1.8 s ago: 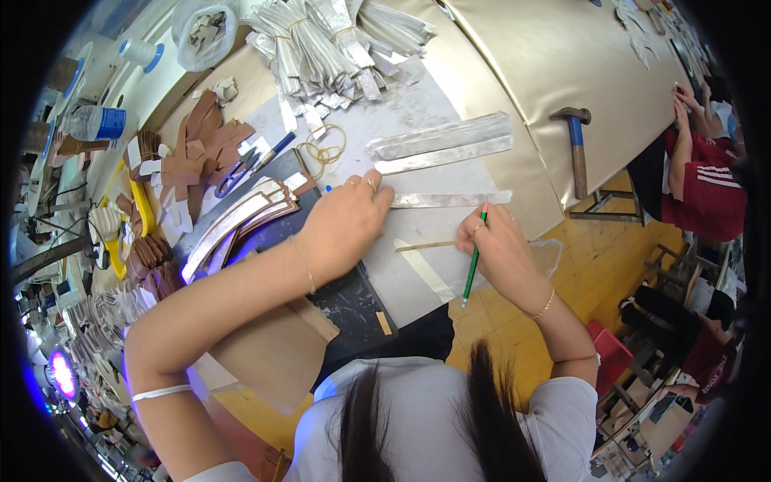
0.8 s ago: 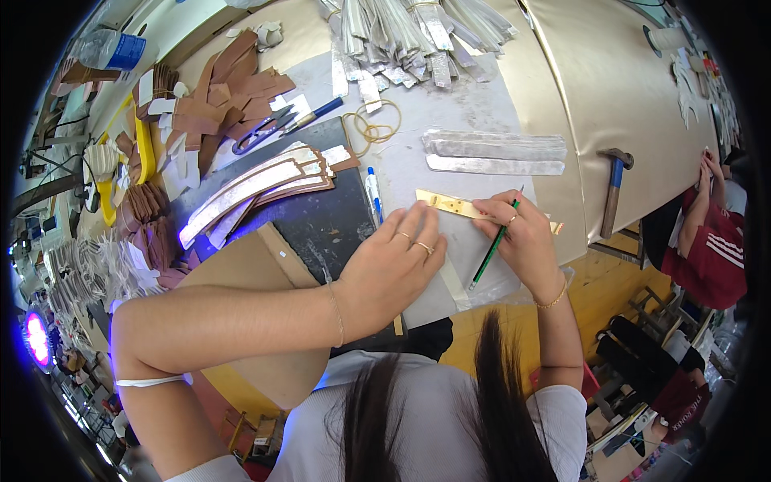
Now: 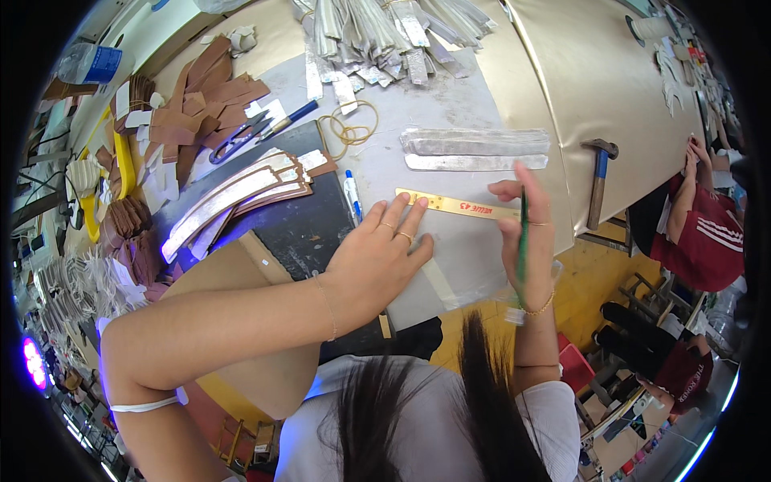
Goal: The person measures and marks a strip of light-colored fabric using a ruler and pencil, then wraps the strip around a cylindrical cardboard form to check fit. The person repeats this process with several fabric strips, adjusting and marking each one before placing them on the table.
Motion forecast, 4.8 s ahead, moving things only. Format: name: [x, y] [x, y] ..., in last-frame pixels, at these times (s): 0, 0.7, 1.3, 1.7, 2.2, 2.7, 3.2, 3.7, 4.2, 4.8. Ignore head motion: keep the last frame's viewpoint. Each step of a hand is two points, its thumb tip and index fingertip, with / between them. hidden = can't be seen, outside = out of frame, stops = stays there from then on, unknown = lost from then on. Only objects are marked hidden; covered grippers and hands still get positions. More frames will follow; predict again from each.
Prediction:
green pencil: [523, 247] [495, 223] [498, 242] [479, 242] [520, 243] [510, 222] [539, 203] [547, 213] [477, 215] [457, 210]
yellow ruler template: [467, 207] [468, 207] [468, 206] [469, 217] [499, 209] [502, 191] [513, 150] [549, 170] [480, 203] [464, 198]
silver fabric strip: hidden hidden hidden hidden [500, 139] [504, 141] [499, 159] [497, 201] [465, 196] [465, 196]
left hand: [399, 263]/[424, 233] [400, 260]/[427, 233] [397, 262]/[425, 234] [421, 192]/[431, 174] [419, 149]/[421, 142] [418, 145]/[422, 140] [423, 158]/[420, 152] [428, 193]/[424, 186] [371, 210]/[370, 192] [391, 276]/[415, 236]
right hand: [483, 211]/[496, 181] [441, 197]/[459, 214] [453, 206]/[461, 197] [457, 229]/[462, 208] [493, 218]/[509, 204] [495, 196]/[508, 191] [509, 161]/[516, 161] [555, 191]/[559, 192] [466, 212]/[474, 196] [449, 208]/[457, 194]

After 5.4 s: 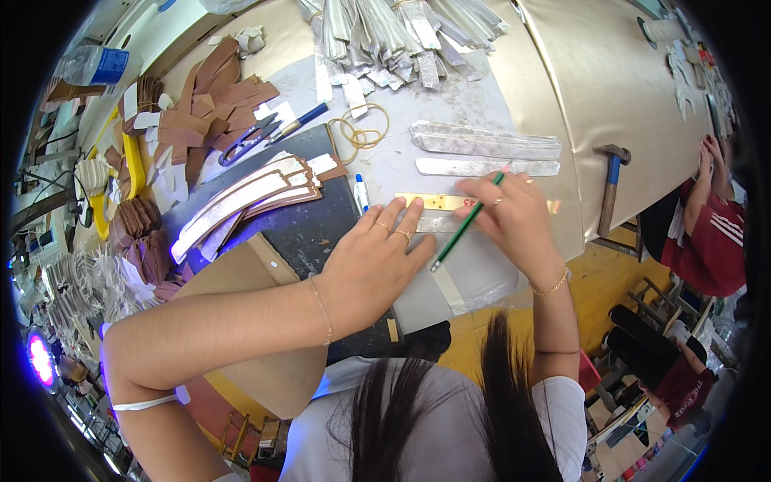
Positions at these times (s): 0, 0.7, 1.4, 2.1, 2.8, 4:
green pencil: [467, 222] [490, 225] [478, 223] [511, 199] [507, 196] [515, 191]
yellow ruler template: [475, 204] [472, 207] [472, 201] [493, 171] stops
left hand: [400, 265]/[425, 234] [401, 267]/[418, 243] [395, 266]/[419, 238] [425, 253]/[453, 221] [432, 254]/[459, 211] [426, 231]/[451, 209]
right hand: [467, 204]/[471, 184] [443, 210]/[449, 211] [474, 212]/[475, 193] [497, 180]/[502, 163] [491, 180]/[496, 163] [467, 168]/[474, 174]

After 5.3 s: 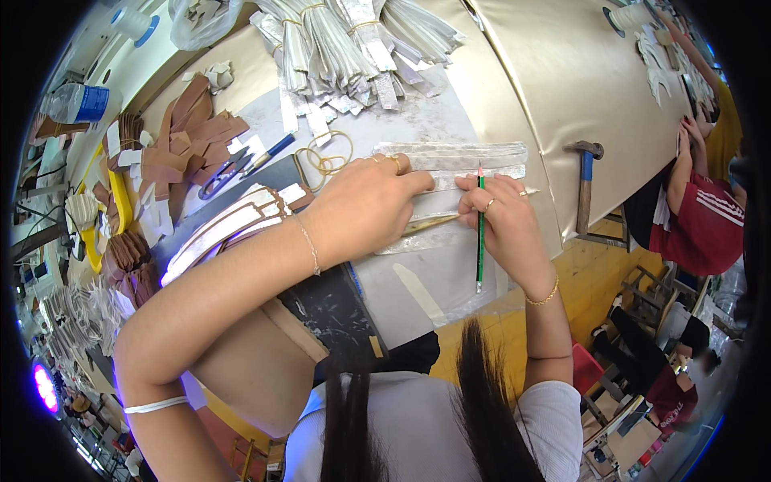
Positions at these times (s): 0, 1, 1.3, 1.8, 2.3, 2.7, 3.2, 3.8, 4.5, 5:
green pencil: [481, 231] [478, 199] [476, 198] [473, 198] [505, 203] [479, 202] [503, 211] [467, 200] [475, 244] [459, 225]
yellow ruler template: [455, 217] [463, 186] [463, 185] [462, 184] [456, 181] [455, 181] [455, 180] [450, 190] [451, 226] [445, 215]
silver fabric strip: [455, 178] [453, 183] hidden hidden hidden hidden hidden [447, 193] [441, 219] [431, 216]
silver fabric strip: hidden hidden hidden hidden hidden hidden hidden [453, 156] [459, 160] [448, 189]
left hand: [402, 200]/[418, 190] [384, 270]/[399, 246] [390, 266]/[408, 237] [393, 252]/[411, 226] [395, 251]/[422, 218] [394, 251]/[421, 224] [398, 246]/[414, 224] [392, 167]/[393, 163] [385, 158]/[390, 156] [389, 197]/[385, 188]
right hand: [464, 211]/[472, 208] [457, 182]/[462, 176] [454, 180]/[458, 177] [455, 180]/[455, 175] [453, 184]/[453, 190] [434, 186]/[444, 189] [452, 184]/[455, 174] [455, 190]/[458, 183] [463, 232]/[465, 228] [455, 210]/[458, 207]

